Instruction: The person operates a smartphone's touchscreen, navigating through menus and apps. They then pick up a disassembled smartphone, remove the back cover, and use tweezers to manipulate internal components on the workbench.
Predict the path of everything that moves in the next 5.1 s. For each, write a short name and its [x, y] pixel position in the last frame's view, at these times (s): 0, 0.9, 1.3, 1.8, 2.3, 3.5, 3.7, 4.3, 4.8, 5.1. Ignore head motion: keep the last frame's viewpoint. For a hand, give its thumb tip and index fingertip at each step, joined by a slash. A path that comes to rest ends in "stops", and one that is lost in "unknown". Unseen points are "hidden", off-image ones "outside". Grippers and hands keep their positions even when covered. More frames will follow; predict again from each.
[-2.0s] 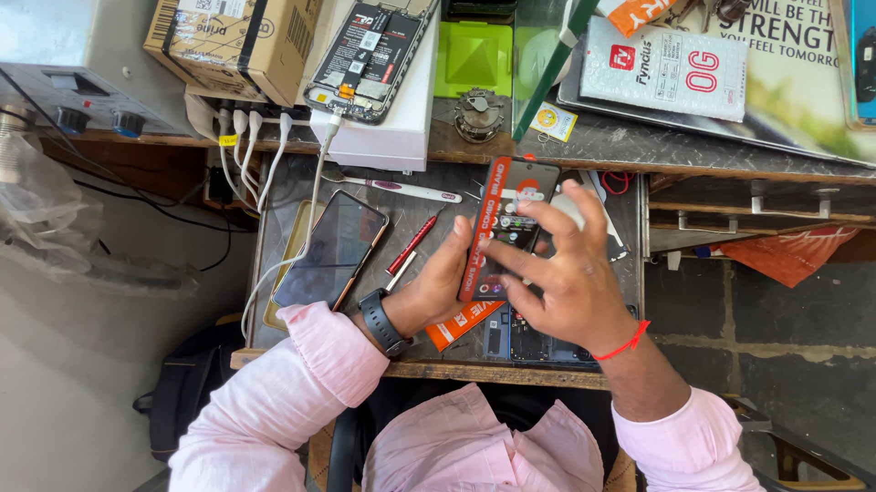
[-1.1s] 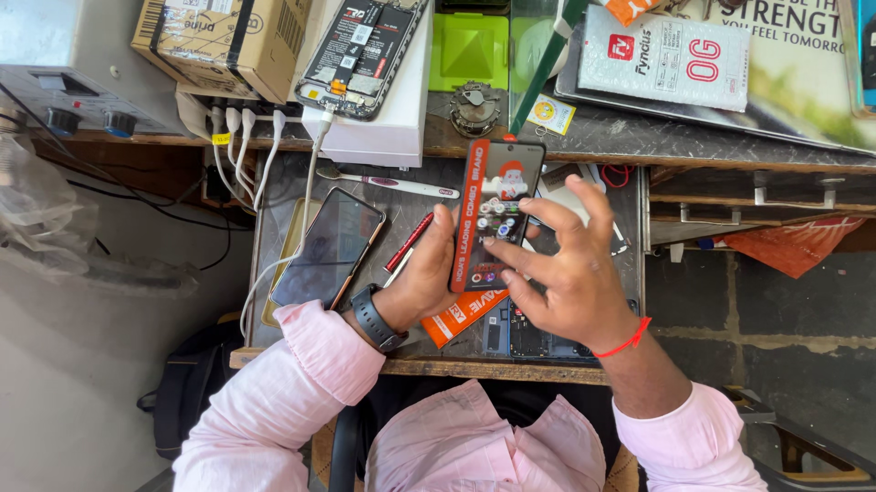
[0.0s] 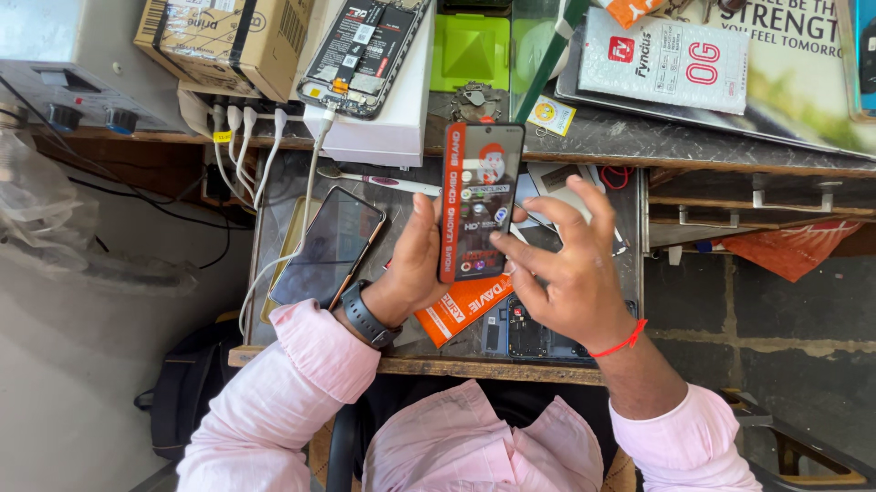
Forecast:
backless smartphone with red printed screen film: [480, 202] [467, 196] [467, 198] [469, 198] [471, 199] [473, 198] [473, 198] [489, 211] [502, 228] [503, 227]
left hand: [414, 190]/[501, 191] [396, 183]/[490, 177] [396, 186]/[489, 181] [397, 186]/[492, 183] [399, 189]/[493, 189] [404, 185]/[497, 185] [404, 186]/[495, 183] [425, 194]/[509, 194] [449, 210]/[518, 216] [450, 210]/[519, 218]
right hand: [515, 262]/[496, 243] [502, 280]/[481, 261] [501, 294]/[480, 278] [499, 296]/[481, 278] [502, 275]/[483, 253] [522, 255]/[510, 228] [520, 258]/[508, 234] [522, 244]/[546, 189] [523, 247]/[551, 185] [523, 242]/[564, 177]

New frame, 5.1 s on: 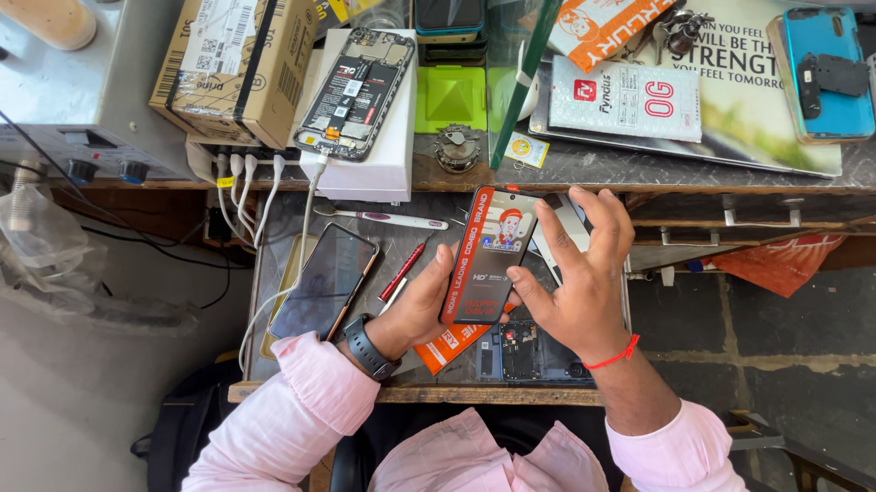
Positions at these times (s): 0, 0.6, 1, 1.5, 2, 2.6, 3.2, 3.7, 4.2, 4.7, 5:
right hand: [507, 270]/[540, 209] [509, 269]/[551, 201] [500, 274]/[557, 202] [482, 305]/[528, 218] [483, 303]/[529, 218] [509, 271]/[527, 221] [489, 292]/[524, 216] [501, 277]/[504, 227] [550, 244]/[578, 201] [520, 264]/[527, 223] [477, 337]/[489, 249]

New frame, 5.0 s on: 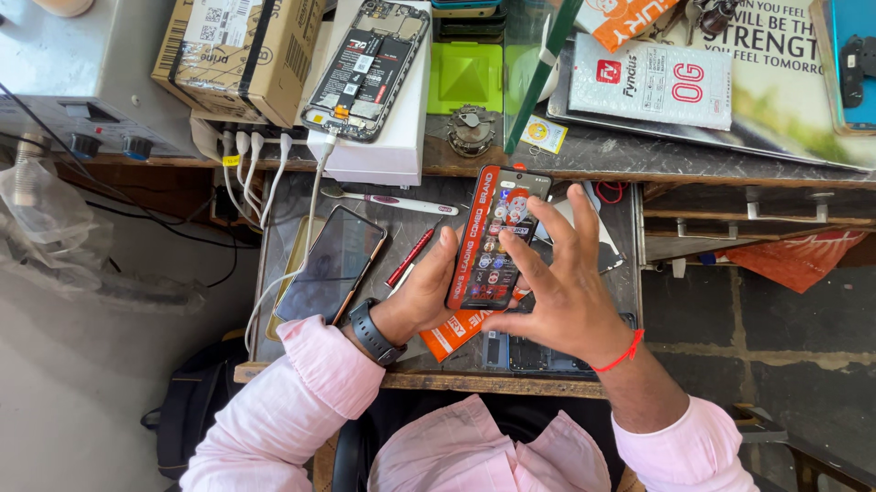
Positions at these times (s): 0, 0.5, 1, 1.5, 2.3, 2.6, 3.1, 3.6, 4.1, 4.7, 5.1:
backless smartphone with red printed screen film: [498, 239] [500, 240] [496, 235] [523, 214] [517, 210] [522, 206] [518, 210] [517, 210] [522, 216] [537, 223] [513, 230]
left hand: [441, 227]/[513, 225] [444, 227]/[517, 226] [442, 227]/[515, 222] [475, 200]/[536, 201] [470, 196]/[532, 216] [473, 195]/[531, 221] [471, 191]/[532, 216] [470, 192]/[534, 212] [477, 196]/[537, 215] [502, 183]/[549, 197] [464, 214]/[523, 220]
right hand: [486, 326]/[502, 236] [489, 317]/[512, 234] [490, 308]/[504, 226] [504, 295]/[535, 214] [544, 237]/[588, 173] [521, 255]/[563, 180] [541, 228]/[585, 162] [553, 227]/[601, 163] [572, 200]/[616, 148] [485, 226]/[526, 171] [500, 282]/[558, 187]

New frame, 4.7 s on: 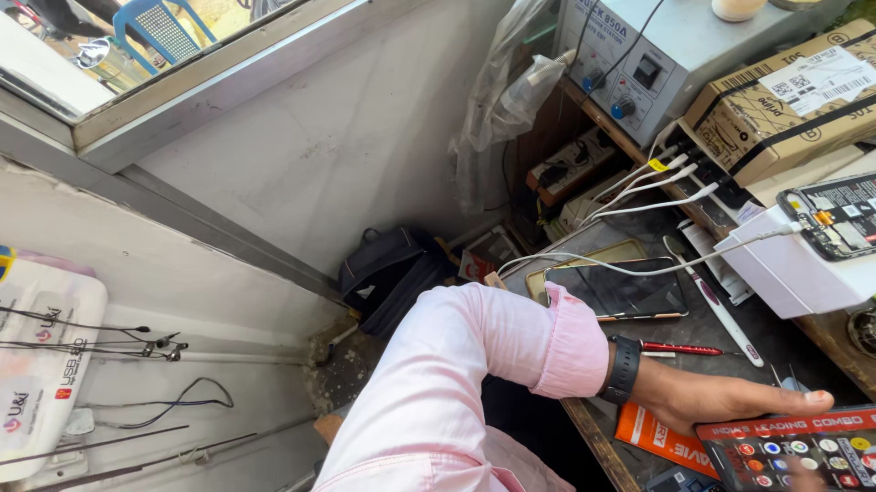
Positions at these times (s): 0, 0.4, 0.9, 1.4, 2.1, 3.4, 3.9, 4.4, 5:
backless smartphone with red printed screen film: [801, 454] [794, 435] [785, 418] [783, 415] [793, 419] [787, 437] [785, 438] stops
left hand: [810, 394]/[832, 449] [765, 380]/[806, 439] [759, 358]/[813, 425] [752, 354]/[804, 421] [764, 356]/[821, 426] [760, 362]/[806, 469] [759, 363]/[798, 465] [755, 364]/[789, 467] [753, 367]/[787, 472]
right hand: [731, 403]/[813, 407] [755, 456]/outside [731, 433]/outside [753, 434]/outside [744, 440]/outside outside/[813, 483] outside/[814, 486] outside/[808, 487] outside/[807, 487]

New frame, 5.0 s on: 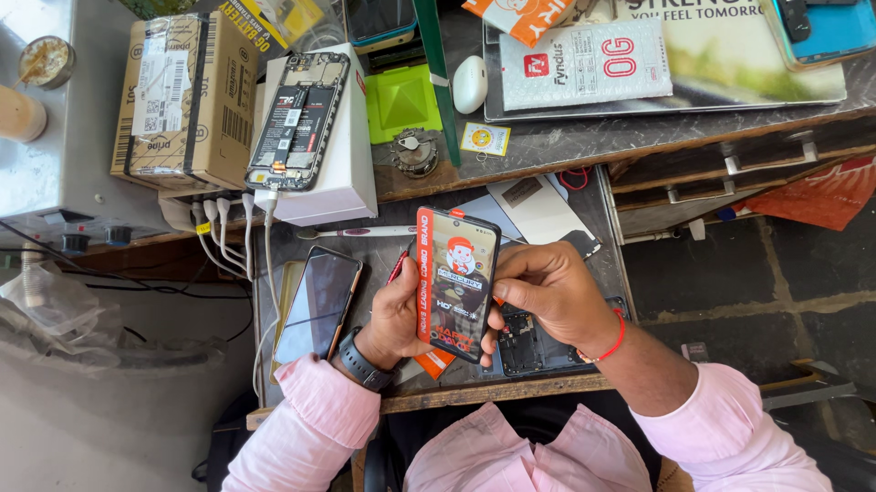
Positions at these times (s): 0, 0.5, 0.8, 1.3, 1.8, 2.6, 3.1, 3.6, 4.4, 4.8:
backless smartphone with red printed screen film: [456, 284] [458, 283] [459, 278] [462, 252] [508, 246] [478, 287] [482, 282] [484, 291] [578, 246] [566, 254]
left hand: [401, 256]/[490, 281] [402, 256]/[492, 277] [399, 255]/[492, 266] [435, 255]/[475, 230] [490, 294]/[471, 229] [473, 282]/[469, 263] [477, 284]/[476, 260] [475, 287]/[465, 274] [525, 339]/[521, 319] [526, 339]/[523, 323]
right hand: [501, 289]/[490, 297] [502, 284]/[497, 296] [504, 276]/[502, 294] [479, 281]/[481, 208] [500, 259]/[478, 221] [483, 310]/[459, 271] [484, 309]/[463, 257] [485, 305]/[459, 263] [614, 289]/[586, 199] [594, 305]/[574, 208]

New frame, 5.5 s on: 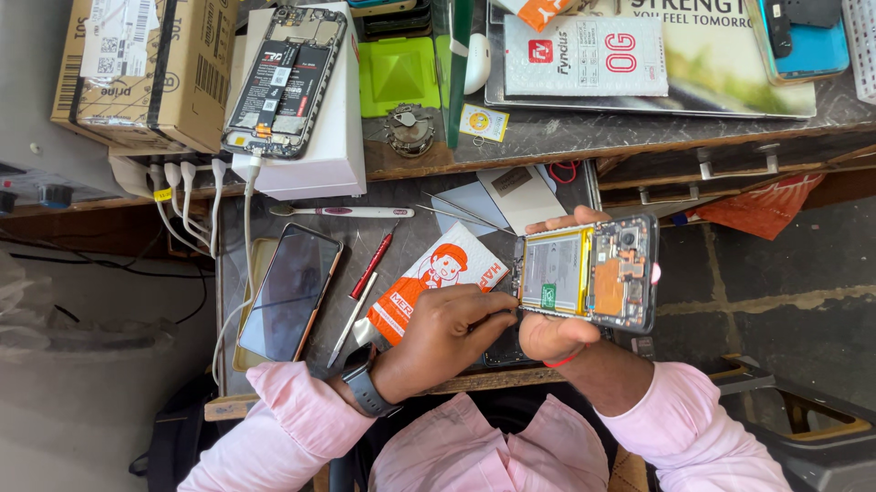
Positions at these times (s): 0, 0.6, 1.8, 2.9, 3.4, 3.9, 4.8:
backless smartphone with red printed screen film: [586, 273] [571, 282] [602, 303] [525, 226] [491, 231] stops
left hand: [511, 323]/[512, 303] [508, 323]/[505, 315] [514, 328]/[522, 307] [506, 314]/[476, 235] [489, 299]/[457, 216] [477, 286]/[454, 220] [480, 291]/[479, 231]
right hand: [598, 342]/[605, 218] [599, 353]/[582, 228] [610, 374]/[608, 235] [575, 227]/[524, 180] [533, 228]/[468, 200] [525, 222]/[465, 203] [554, 213]/[477, 191]

